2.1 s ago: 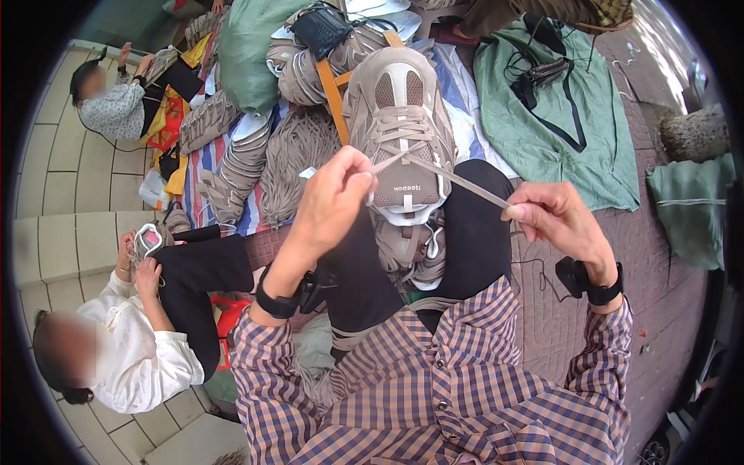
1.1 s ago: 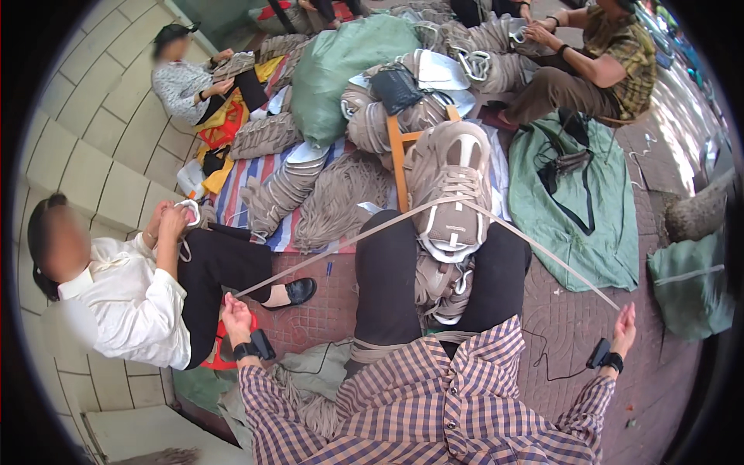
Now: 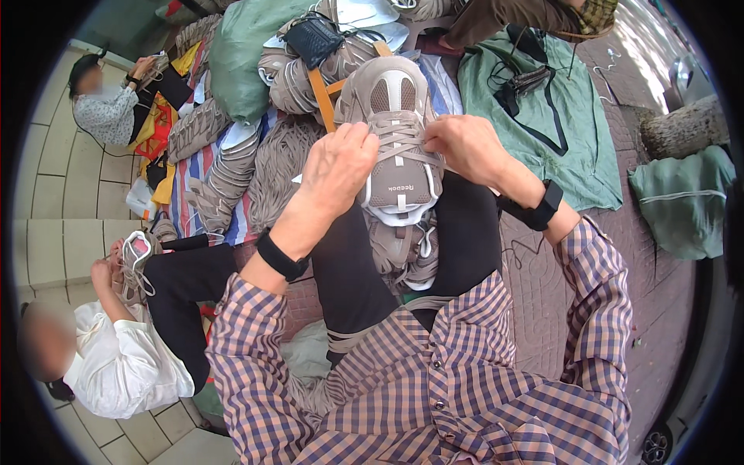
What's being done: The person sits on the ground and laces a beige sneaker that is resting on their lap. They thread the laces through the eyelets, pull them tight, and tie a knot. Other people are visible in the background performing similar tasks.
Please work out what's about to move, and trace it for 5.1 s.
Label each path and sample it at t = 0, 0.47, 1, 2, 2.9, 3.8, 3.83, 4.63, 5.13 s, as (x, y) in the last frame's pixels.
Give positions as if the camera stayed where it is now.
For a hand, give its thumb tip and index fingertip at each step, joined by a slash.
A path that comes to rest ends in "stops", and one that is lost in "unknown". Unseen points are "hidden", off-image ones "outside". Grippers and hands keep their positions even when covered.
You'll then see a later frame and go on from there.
beige shoelace: (398, 144) (399, 149) (397, 156) (389, 151) (391, 148) (384, 142) (382, 143) (390, 147) (397, 143)
left hand: (361, 156)/(365, 148) (376, 171)/(369, 149) (358, 173)/(366, 158) (416, 304)/(417, 298) (410, 259)/(418, 255) (415, 262)/(425, 257) (414, 263)/(423, 257) (367, 179)/(367, 172) (378, 154)/(375, 148)
right hand: (437, 146)/(434, 144) (423, 173)/(440, 135) (439, 167)/(438, 150) (430, 172)/(420, 157) (421, 160)/(414, 153) (412, 158)/(404, 150) (411, 158)/(404, 150) (375, 125)/(379, 127) (402, 121)/(402, 119)

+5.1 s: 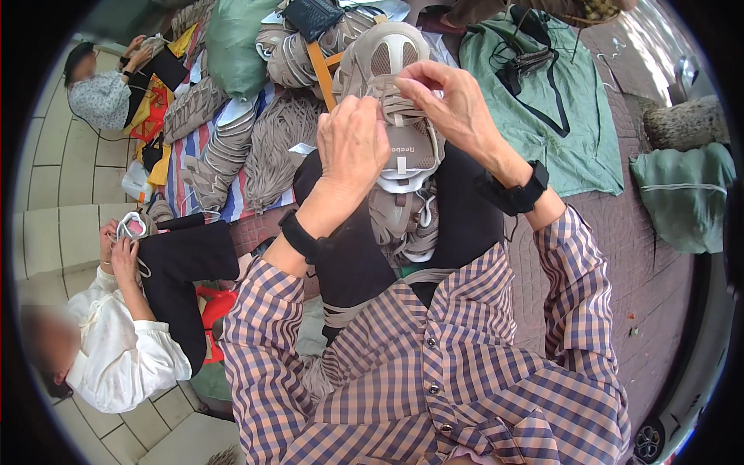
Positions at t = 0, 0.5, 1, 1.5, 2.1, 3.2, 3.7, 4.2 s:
left hand: (377, 120)/(373, 114) (376, 128)/(372, 126) (372, 125)/(367, 124) (375, 123)/(371, 120) (378, 124)/(380, 107) (382, 130)/(395, 106) (392, 128)/(395, 112) (385, 133)/(390, 102)
right hand: (402, 86)/(401, 85) (421, 140)/(421, 129) (402, 101)/(409, 100) (397, 112)/(404, 109) (429, 142)/(425, 131) (433, 129)/(432, 119) (419, 147)/(407, 107) (411, 145)/(396, 99)

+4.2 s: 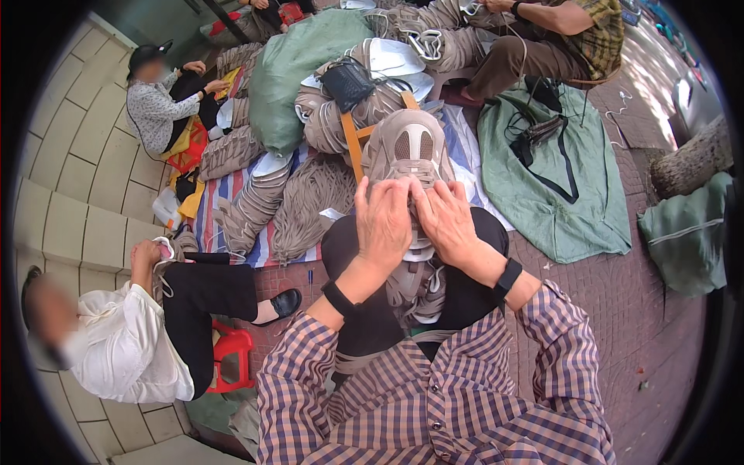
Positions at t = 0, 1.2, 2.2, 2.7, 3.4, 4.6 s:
beige shoelace: (415, 178) (417, 192) (417, 188) (412, 191) (415, 194) (418, 195)
left hand: (406, 208)/(411, 182) (364, 220)/(376, 227) (409, 201)/(405, 196) (370, 238)/(366, 241) (391, 198)/(388, 190) (374, 255)/(376, 257)
right hand: (427, 219)/(417, 178) (477, 218)/(476, 213) (434, 207)/(435, 200) (448, 218)/(450, 214) (584, 266)/(587, 263) (465, 209)/(465, 202)

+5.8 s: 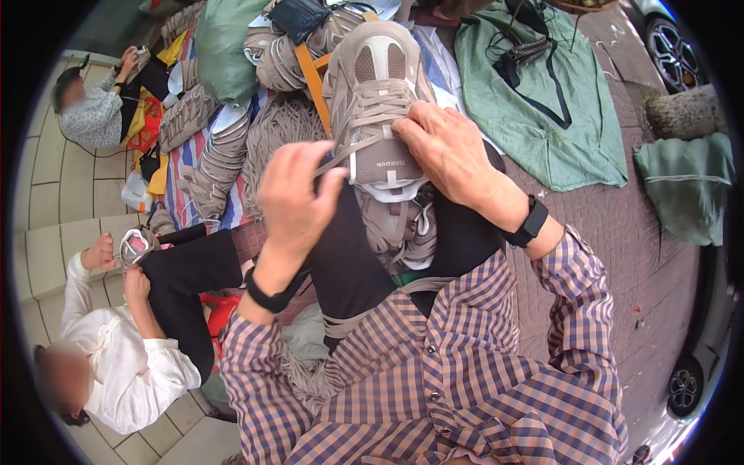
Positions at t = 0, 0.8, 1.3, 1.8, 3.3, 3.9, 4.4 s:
beige shoelace: (382, 126) (387, 123) (387, 131) (380, 138) (392, 138) (403, 138) (390, 139)
left hand: (338, 168)/(326, 146) (370, 147)/(369, 130) (336, 147)/(334, 136) (347, 168)/(330, 150) (156, 237)/(157, 232) (257, 202)/(266, 200) (333, 155)/(332, 164)
right hand: (410, 138)/(401, 125) (417, 146)/(408, 132) (421, 148)/(435, 134) (452, 173)/(460, 147) (640, 176)/(640, 164) (499, 145)/(494, 150) (434, 147)/(441, 155)

